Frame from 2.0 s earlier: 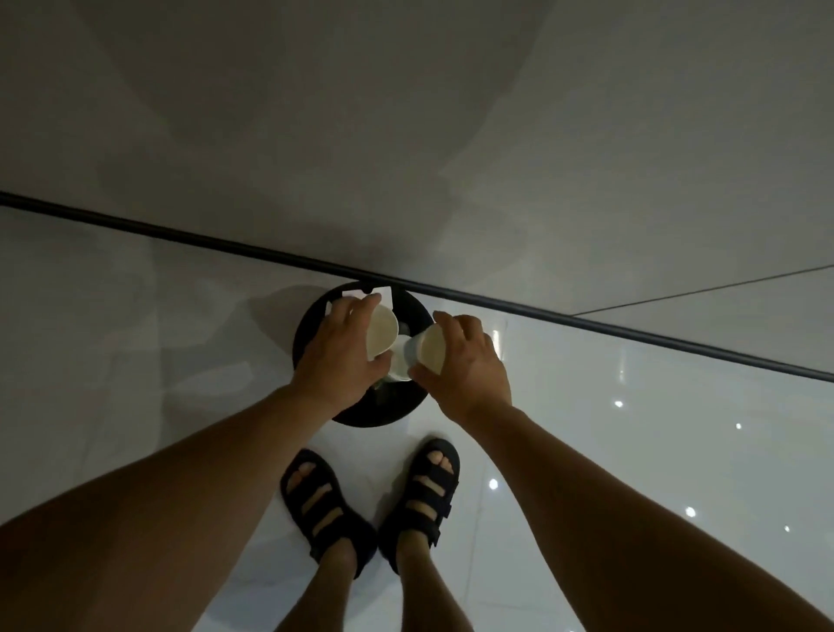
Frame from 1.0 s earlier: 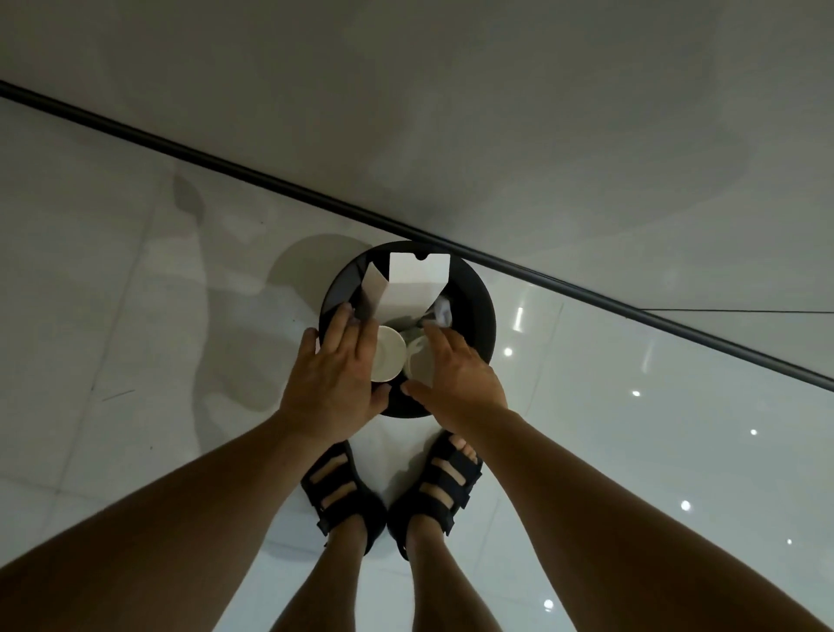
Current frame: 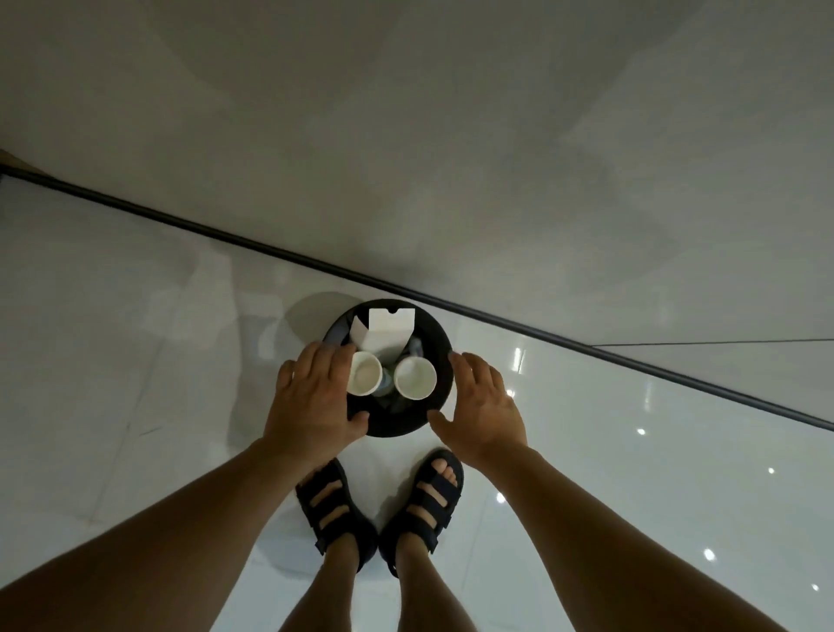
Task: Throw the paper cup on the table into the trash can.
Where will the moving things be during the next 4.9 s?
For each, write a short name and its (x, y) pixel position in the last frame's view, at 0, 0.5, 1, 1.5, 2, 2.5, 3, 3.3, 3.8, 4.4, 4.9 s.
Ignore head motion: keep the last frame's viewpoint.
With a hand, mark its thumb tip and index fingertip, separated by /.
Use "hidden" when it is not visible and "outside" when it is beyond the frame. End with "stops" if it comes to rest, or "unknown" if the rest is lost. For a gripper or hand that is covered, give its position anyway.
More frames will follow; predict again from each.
left hand: (367, 419)/(347, 351) (433, 594)/(411, 430) unknown
right hand: (425, 409)/(452, 349) (551, 629)/(623, 486) unknown

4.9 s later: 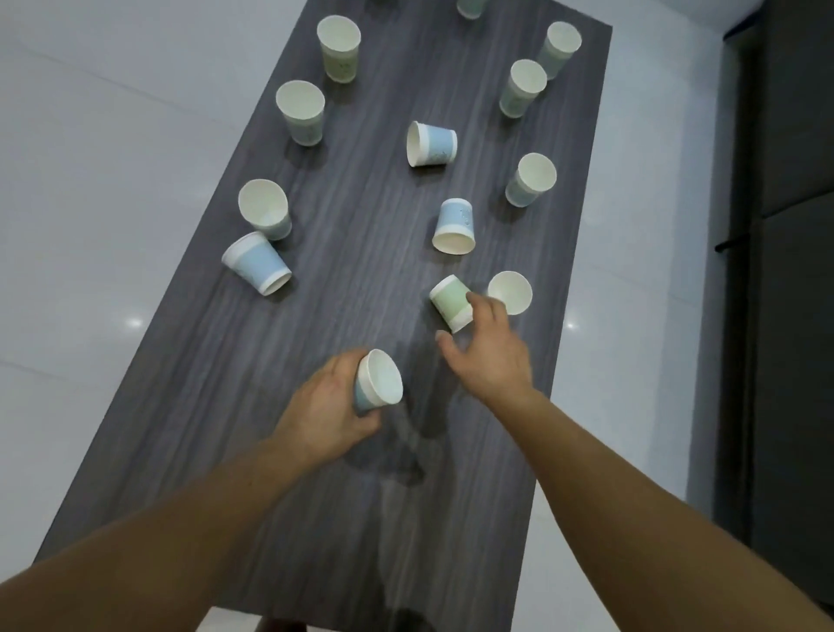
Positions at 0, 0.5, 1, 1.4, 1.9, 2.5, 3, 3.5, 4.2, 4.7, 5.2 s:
white and blue paper cup: (377, 381) (312, 404) outside hidden hidden hidden hidden hidden hidden outside outside
white and green paper cup: (452, 302) (424, 326) (231, 507) outside hidden hidden hidden hidden hidden outside outside
left hand: (380, 412)/(372, 353) (321, 432)/(305, 362) outside unknown
right hand: (438, 330)/(465, 296) (420, 347)/(437, 305) (238, 566)/(214, 475) outside unknown

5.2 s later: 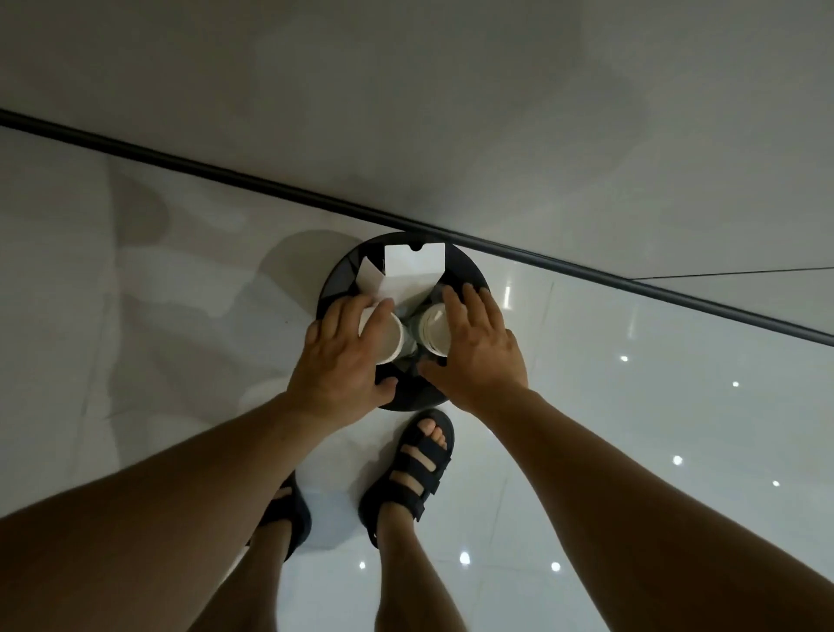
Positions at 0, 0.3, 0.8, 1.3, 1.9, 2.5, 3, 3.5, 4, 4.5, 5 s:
left hand: (395, 384)/(387, 303) (398, 429)/(378, 321) unknown
right hand: (418, 359)/(450, 283) (439, 399)/(488, 312) unknown

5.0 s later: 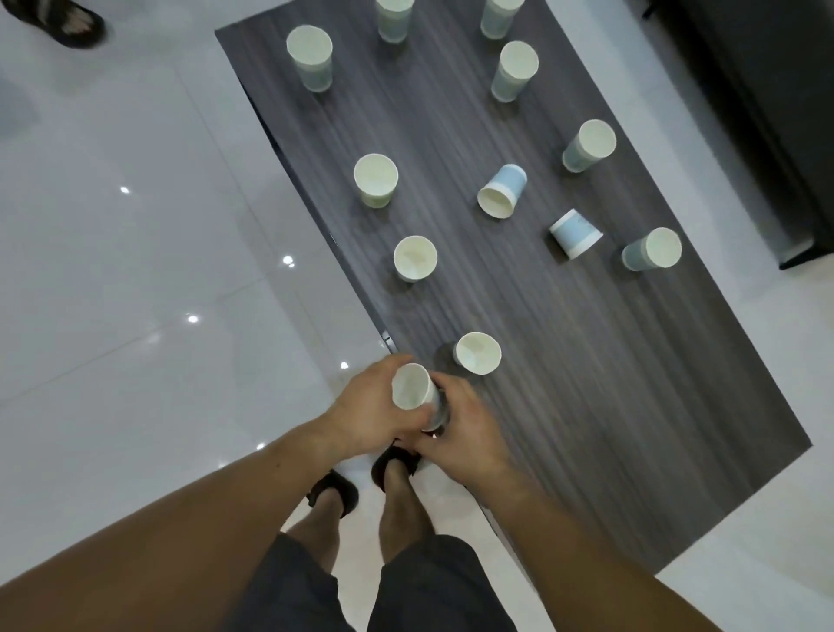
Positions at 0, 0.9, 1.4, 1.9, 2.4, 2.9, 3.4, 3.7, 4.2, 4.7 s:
white and blue paper cup: (417, 392) (202, 426) outside outside outside hidden hidden hidden outside outside
white and blue paper cup: (477, 353) (351, 387) (116, 610) outside outside hidden hidden hidden outside outside
left hand: (437, 410)/(421, 374) (230, 441)/(186, 385) outside outside unknown
right hand: (399, 435)/(422, 376) (354, 406)/(344, 357) (134, 630)/(53, 583) outside outside unknown

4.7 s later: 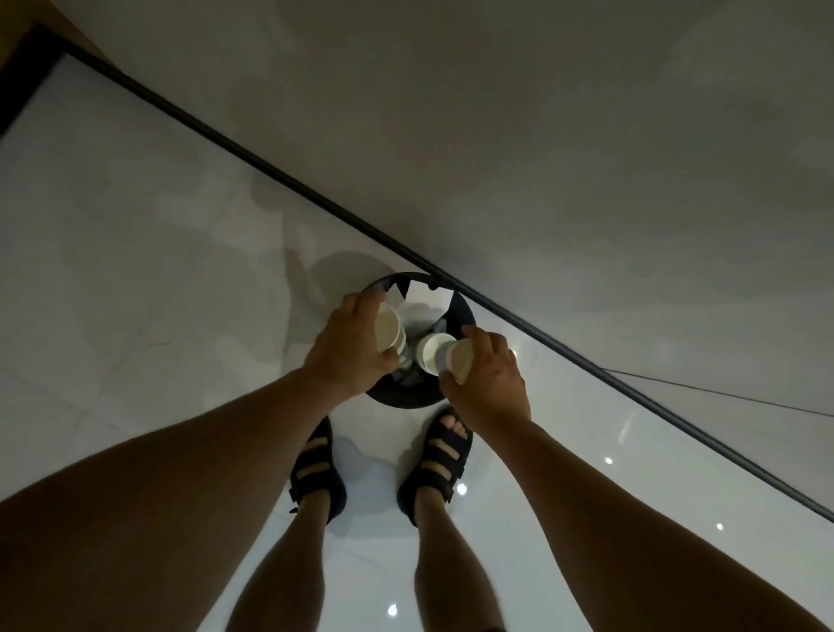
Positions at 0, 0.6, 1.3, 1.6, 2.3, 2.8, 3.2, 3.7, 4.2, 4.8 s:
white and blue paper cup: (456, 360) (440, 356) stops
left hand: (396, 353)/(382, 286) (402, 373)/(393, 307) (722, 397)/(665, 217) unknown
right hand: (443, 373)/(466, 329) (413, 374)/(452, 321) (781, 500)/outside unknown

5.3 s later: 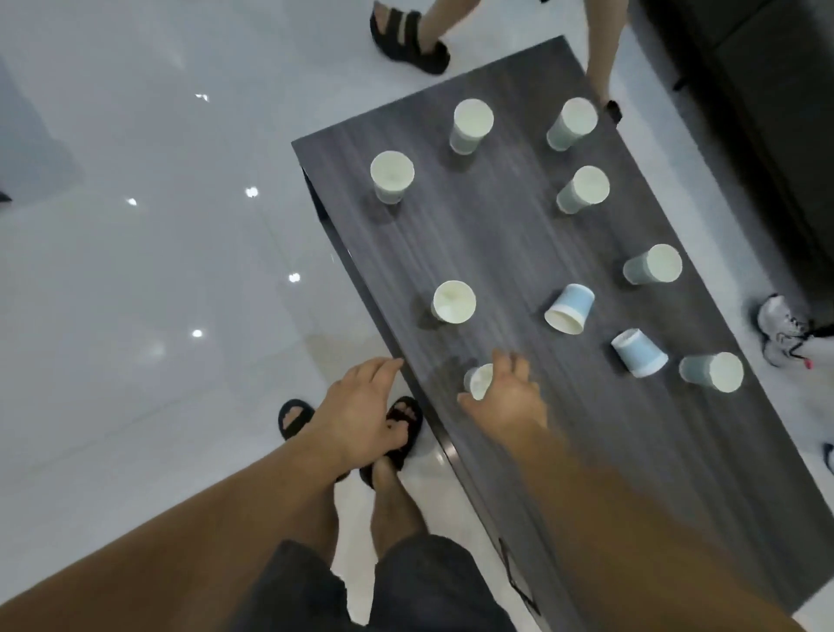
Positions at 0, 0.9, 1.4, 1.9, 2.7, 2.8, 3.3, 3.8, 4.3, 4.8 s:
white paper cup: (480, 382) (343, 363) (251, 343) (40, 547) outside outside hidden hidden hidden hidden
white and green paper cup: (452, 302) (444, 302) (352, 319) (168, 416) outside outside outside hidden hidden hidden
left hand: (405, 422)/(398, 352) (349, 384)/(333, 317) (255, 365)/(219, 301) (72, 581)/outside unknown
right hand: (462, 395)/(498, 352) (425, 313)/(449, 256) (345, 331)/(340, 282) (161, 450)/(89, 385) outside unknown

